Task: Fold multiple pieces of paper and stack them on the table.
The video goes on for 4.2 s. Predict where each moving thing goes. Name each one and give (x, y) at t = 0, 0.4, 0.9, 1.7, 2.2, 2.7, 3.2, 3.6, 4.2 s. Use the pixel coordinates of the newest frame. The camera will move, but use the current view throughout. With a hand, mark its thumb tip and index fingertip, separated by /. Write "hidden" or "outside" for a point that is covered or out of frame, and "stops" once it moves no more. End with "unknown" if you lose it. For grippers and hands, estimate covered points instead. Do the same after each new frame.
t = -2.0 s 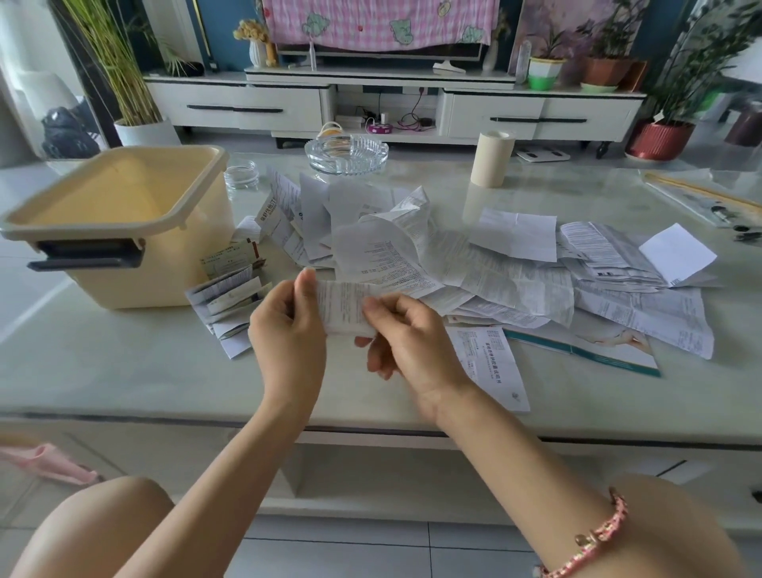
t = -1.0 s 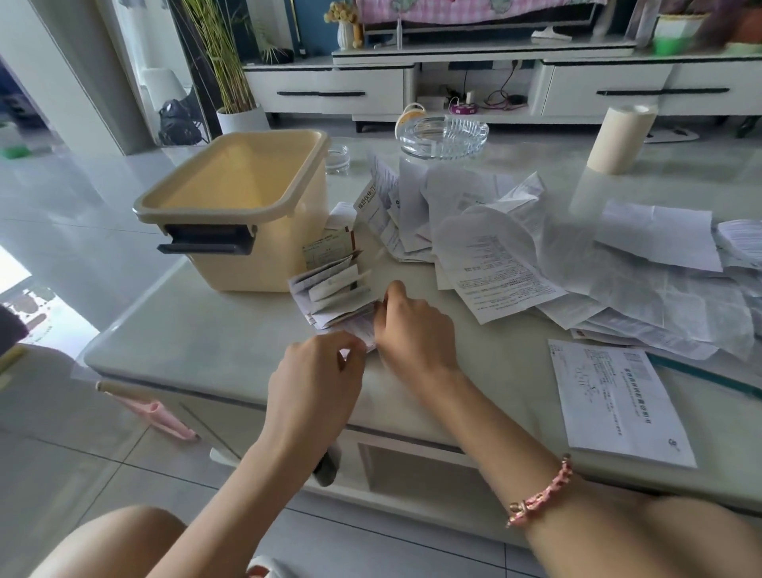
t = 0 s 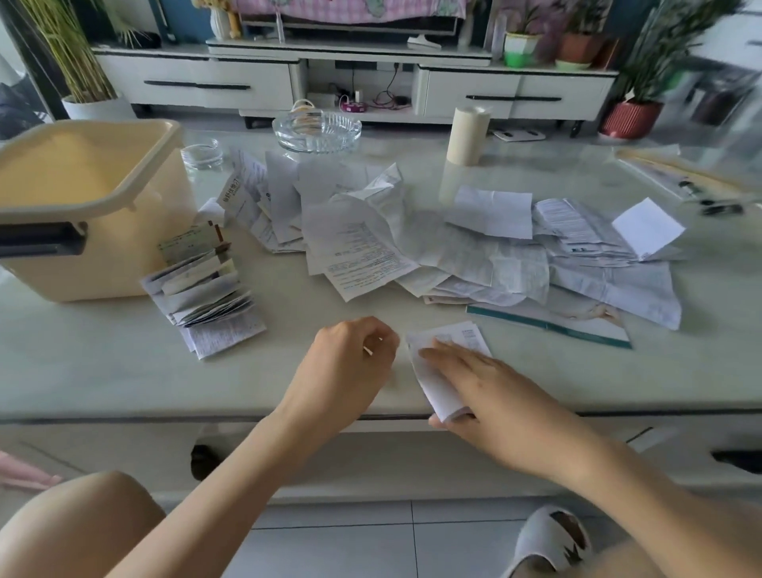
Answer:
white leaflet with title and logo: (448, 361) (468, 351) (412, 342) (368, 323) (277, 338) (248, 325) (238, 332) stops
long thin translucent leaflet: (458, 248) (458, 248) (458, 248) (458, 248) (458, 248) (458, 248) (458, 248) (419, 205) (507, 44)
left hand: (394, 327)/(401, 340) (446, 328)/(441, 320) (395, 313)/(418, 322) (340, 304)/(351, 304) (213, 341)/(239, 324) (289, 378)/(279, 370) (328, 308)/(328, 297) (331, 287)/(337, 266) (391, 123)/(380, 84)
right hand: (427, 399)/(412, 340) (488, 327)/(467, 316) (429, 343)/(411, 323) (385, 318)/(386, 314) (305, 315)/(305, 306) (293, 299)/(301, 279) (371, 265)/(384, 235) (398, 217)/(432, 172) (551, 171)/(590, 78)

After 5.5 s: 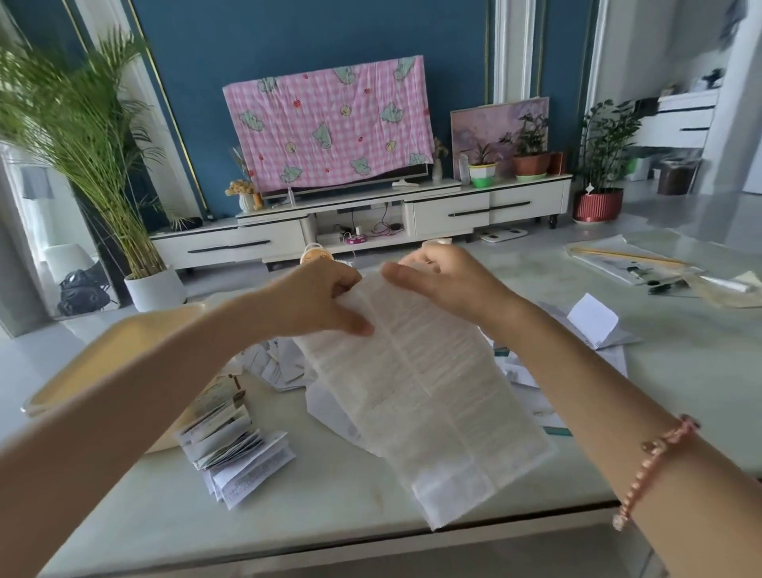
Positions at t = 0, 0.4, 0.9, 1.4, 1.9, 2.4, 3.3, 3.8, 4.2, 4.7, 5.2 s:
long thin translucent leaflet: (423, 393) (426, 411) (391, 471) (346, 401) (385, 398) (420, 508) (382, 445) (393, 500) (396, 542) (399, 436) (409, 477)
left hand: (372, 328)/(369, 309) (371, 301)/(368, 311) (361, 358)/(350, 368) (264, 366)/(266, 377) (297, 388)/(305, 401) (318, 388)/(361, 454) (339, 439)/(360, 447) (343, 434)/(372, 461) (373, 478)/(385, 477) (349, 429)/(373, 431) (333, 443)/(357, 453)
right hand: (378, 265)/(396, 264) (400, 296)/(402, 280) (373, 339)/(379, 340) (444, 400)/(438, 394) (462, 367)/(463, 370) (456, 404)/(456, 408) (415, 433)/(395, 425) (437, 447)/(410, 458) (395, 492)/(387, 467) (418, 415)/(413, 405) (451, 437)/(448, 446)

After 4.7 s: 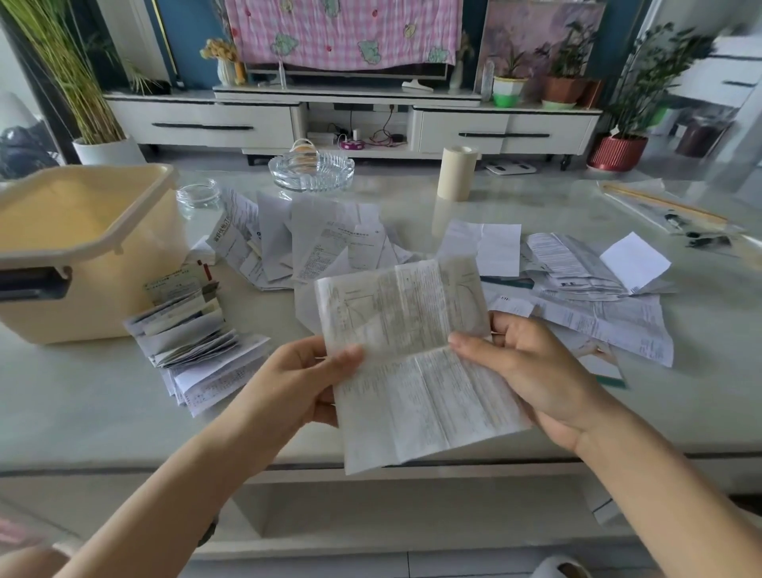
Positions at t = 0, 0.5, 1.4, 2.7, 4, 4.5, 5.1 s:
long thin translucent leaflet: (414, 360) (423, 410) (394, 368) (363, 350) (211, 342) (285, 394) (238, 369)
left hand: (361, 345)/(384, 351) (336, 359)/(366, 375) (375, 338)/(387, 373) (327, 314)/(334, 361) (155, 299)/(181, 337) (160, 338)/(173, 361) (179, 357)/(190, 370)
right hand: (447, 339)/(437, 327) (480, 370)/(491, 382) (407, 331)/(390, 364) (357, 350)/(366, 354) (229, 327)/(228, 340) (293, 380)/(292, 382) (261, 344)/(271, 343)

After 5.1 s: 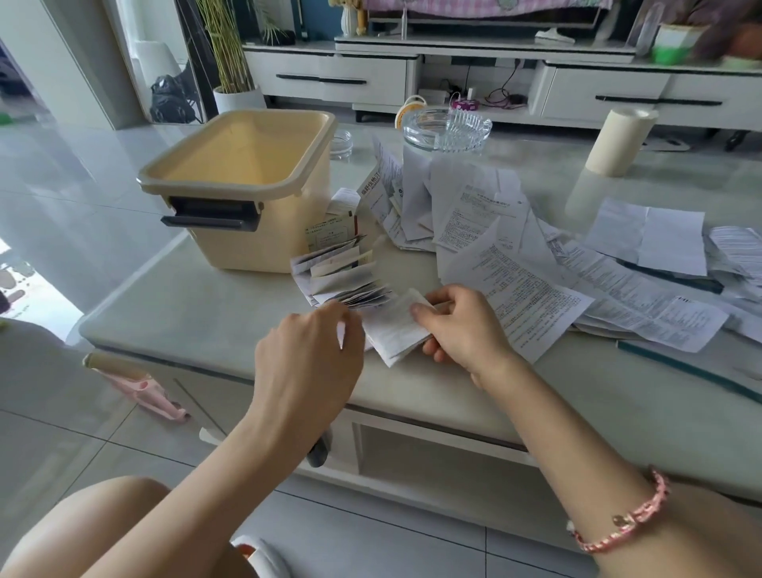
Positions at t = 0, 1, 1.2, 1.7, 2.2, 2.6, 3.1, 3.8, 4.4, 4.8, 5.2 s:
white leaflet with QR code: (518, 294) (518, 294) (518, 294) (554, 300) (640, 363) (616, 364) (607, 379) (605, 374) (553, 358) (498, 339) (445, 307)
left hand: (353, 303)/(353, 316) (481, 324)/(475, 330) (481, 328)/(426, 289) (477, 292)/(478, 311) (535, 312)/(559, 309) (525, 296)/(538, 314) (564, 307)/(550, 300) (562, 300)/(559, 328) (502, 289)/(534, 329) (471, 301)/(488, 319) (391, 278)/(408, 281)
right hand: (410, 303)/(417, 303) (489, 318)/(492, 306) (501, 361)/(494, 338) (508, 378)/(505, 357) (607, 326)/(583, 300) (598, 328)/(599, 329) (575, 351)/(579, 347) (614, 347)/(602, 356) (540, 343)/(552, 330) (518, 329)/(493, 316) (447, 308)/(457, 291)

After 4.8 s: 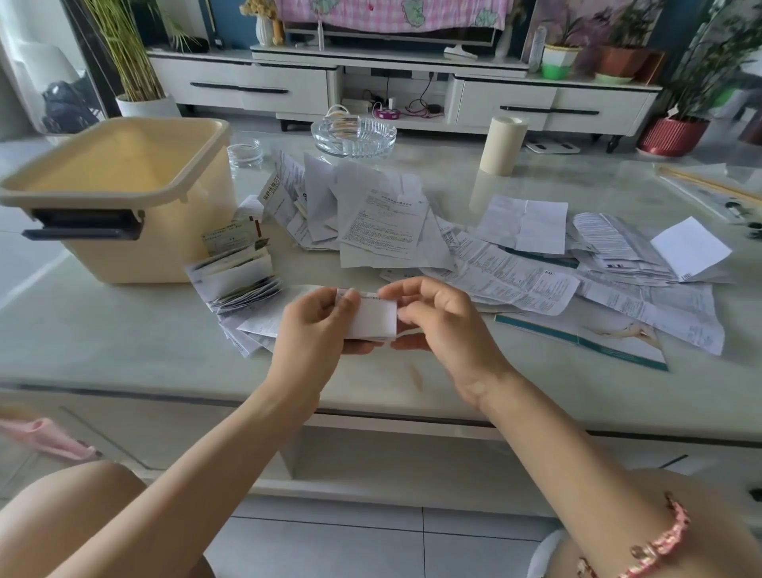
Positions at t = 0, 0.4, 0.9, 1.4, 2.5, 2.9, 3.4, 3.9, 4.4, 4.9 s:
white leaflet with QR code: (367, 318) (323, 296) (288, 306) (280, 289) (286, 298) (286, 298) (286, 298) (286, 298) (286, 298) hidden
small white printed sheet: (386, 223) (386, 223) (386, 223) (382, 225) (456, 303) (483, 329) (479, 344) (428, 336) (376, 315) (345, 283)
left hand: (355, 289)/(369, 304) (275, 274)/(290, 275) (317, 366)/(297, 338) (326, 339)/(283, 321) (448, 300)/(465, 299) (456, 298)/(488, 327) (468, 338)/(480, 345) (411, 294)/(446, 325) (364, 290)/(380, 312) (310, 316)/(301, 289)
right hand: (398, 310)/(371, 300) (336, 298)/(339, 281) (303, 295)/(304, 291) (345, 273)/(356, 266) (486, 302)/(490, 266) (492, 328)/(481, 309) (510, 318)/(485, 295) (445, 331)/(435, 325) (390, 306)/(373, 309) (357, 288)/(369, 260)

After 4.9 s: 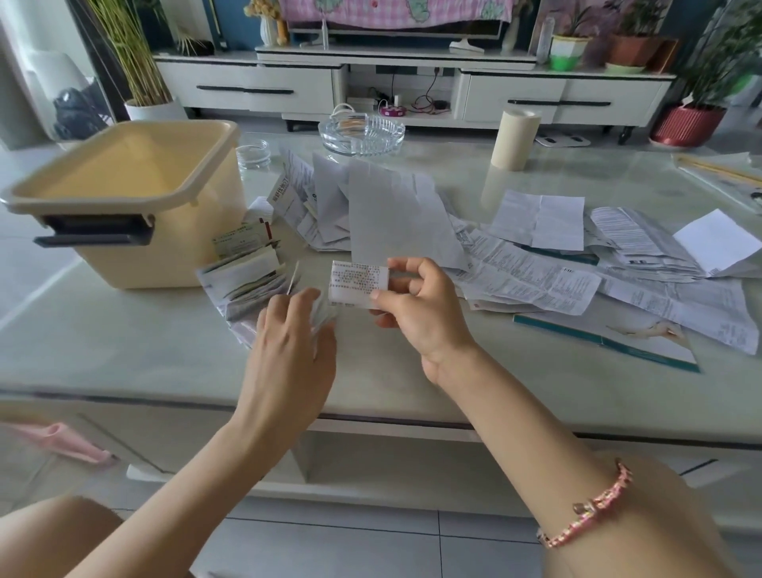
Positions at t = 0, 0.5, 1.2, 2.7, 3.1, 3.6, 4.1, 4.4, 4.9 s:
small white printed sheet: (358, 285) (324, 269) (288, 297) (303, 300) stops
large leaflet with round emblem: (399, 216) (399, 216) (399, 216) (455, 302) (441, 312) (444, 331) (453, 403) (448, 343) (427, 325)
left hand: (322, 320)/(313, 292) (302, 329)/(296, 319) (318, 341)/(296, 327) (454, 302)/(471, 303) (420, 300)/(438, 301) (386, 267)/(444, 310) (436, 338)/(442, 355) (407, 303)/(403, 283) (425, 325)/(427, 277)
right hand: (370, 290)/(382, 261) (344, 272)/(344, 245) (347, 273)/(333, 269) (507, 268)/(506, 227) (487, 296)/(467, 278) (486, 319)/(492, 314) (461, 363)/(441, 343) (464, 309)/(472, 287) (448, 318)/(443, 274)

